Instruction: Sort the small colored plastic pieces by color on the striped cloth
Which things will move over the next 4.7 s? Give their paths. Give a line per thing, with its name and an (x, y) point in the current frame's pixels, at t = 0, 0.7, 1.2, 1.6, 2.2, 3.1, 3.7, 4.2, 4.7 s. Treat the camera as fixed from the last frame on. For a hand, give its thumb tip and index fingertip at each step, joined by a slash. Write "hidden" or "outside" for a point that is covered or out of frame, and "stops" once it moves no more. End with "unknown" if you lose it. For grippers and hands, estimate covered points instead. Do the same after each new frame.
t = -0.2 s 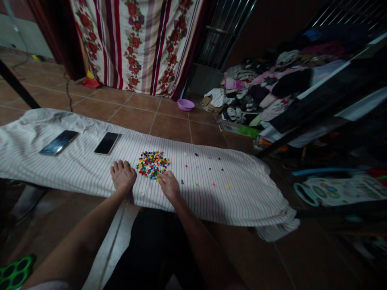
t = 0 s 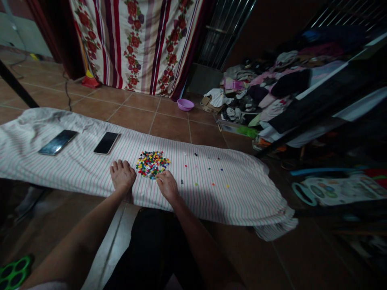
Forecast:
right hand: (159, 179)/(155, 177) (181, 183)/(180, 178) (181, 183)/(178, 182) (181, 184)/(177, 185) (181, 185)/(177, 183) (181, 185)/(178, 182) (182, 185)/(179, 184) stops

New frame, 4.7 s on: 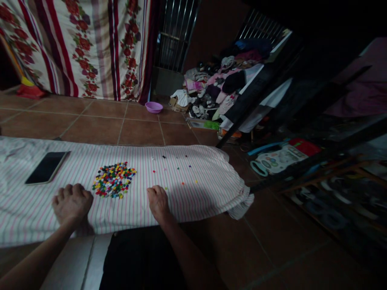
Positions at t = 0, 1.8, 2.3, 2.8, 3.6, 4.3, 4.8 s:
gray plastic piece: hidden hidden hidden hidden (155, 186) (199, 162) (198, 163)
right hand: (150, 193)/(147, 194) (148, 191)/(147, 191) (149, 191)/(147, 191) (149, 192)/(147, 192) (158, 186)/(155, 186) (200, 163)/(198, 163) (200, 165)/(197, 164)

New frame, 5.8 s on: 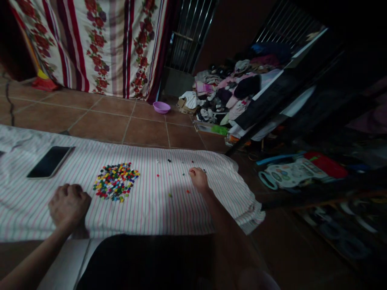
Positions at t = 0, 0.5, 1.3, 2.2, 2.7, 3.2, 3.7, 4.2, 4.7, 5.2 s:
gray plastic piece: (204, 171) (204, 171) (204, 171) (198, 168) (194, 172) stops
dark purple plastic piece: (190, 172) (153, 193) (154, 198) stops
right hand: (190, 173)/(187, 173) (154, 195)/(152, 195) (157, 193)/(154, 189) (199, 171)/(195, 170) (194, 174)/(191, 173) (196, 174)/(193, 173) (195, 174)/(194, 172) (193, 181)/(189, 176) (169, 228)/(163, 223) (159, 209)/(155, 203)

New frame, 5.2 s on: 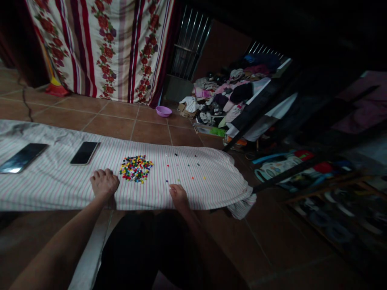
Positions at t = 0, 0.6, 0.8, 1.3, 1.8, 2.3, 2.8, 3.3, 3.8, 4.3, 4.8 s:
dark brown plastic piece: hidden hidden hidden hidden hidden hidden (151, 173) (150, 173) (151, 174) (154, 173) (188, 156)
right hand: (172, 191)/(168, 187) (169, 183)/(165, 181) (169, 183)/(167, 177) (162, 196)/(158, 192) (156, 181)/(152, 177) (150, 175)/(149, 172) (153, 175)/(151, 174) (152, 176)/(151, 175) (151, 176)/(150, 175) (152, 175)/(151, 173) (188, 157)/(186, 156)

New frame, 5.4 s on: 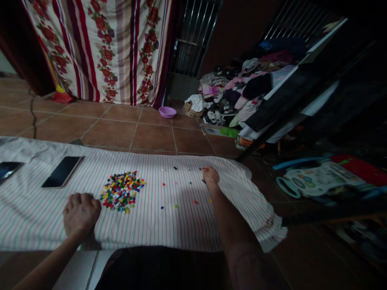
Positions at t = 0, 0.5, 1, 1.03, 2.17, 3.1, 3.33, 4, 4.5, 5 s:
dark purple plastic piece: hidden hidden hidden hidden (144, 182) (149, 183) (153, 184) (161, 201) stops

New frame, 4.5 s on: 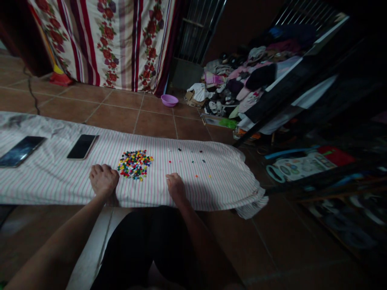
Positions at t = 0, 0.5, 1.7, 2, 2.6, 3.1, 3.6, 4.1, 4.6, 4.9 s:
white plastic piece: hidden hidden hidden (150, 159) (153, 158) (169, 150) stops
right hand: (168, 180)/(166, 177) (169, 178)/(166, 176) (151, 164)/(148, 162) (150, 164)/(149, 162) (155, 160)/(154, 158) (170, 152)/(168, 151) (173, 150)/(170, 148) (170, 150)/(168, 149) (169, 149)/(167, 148) (156, 158)/(154, 156)

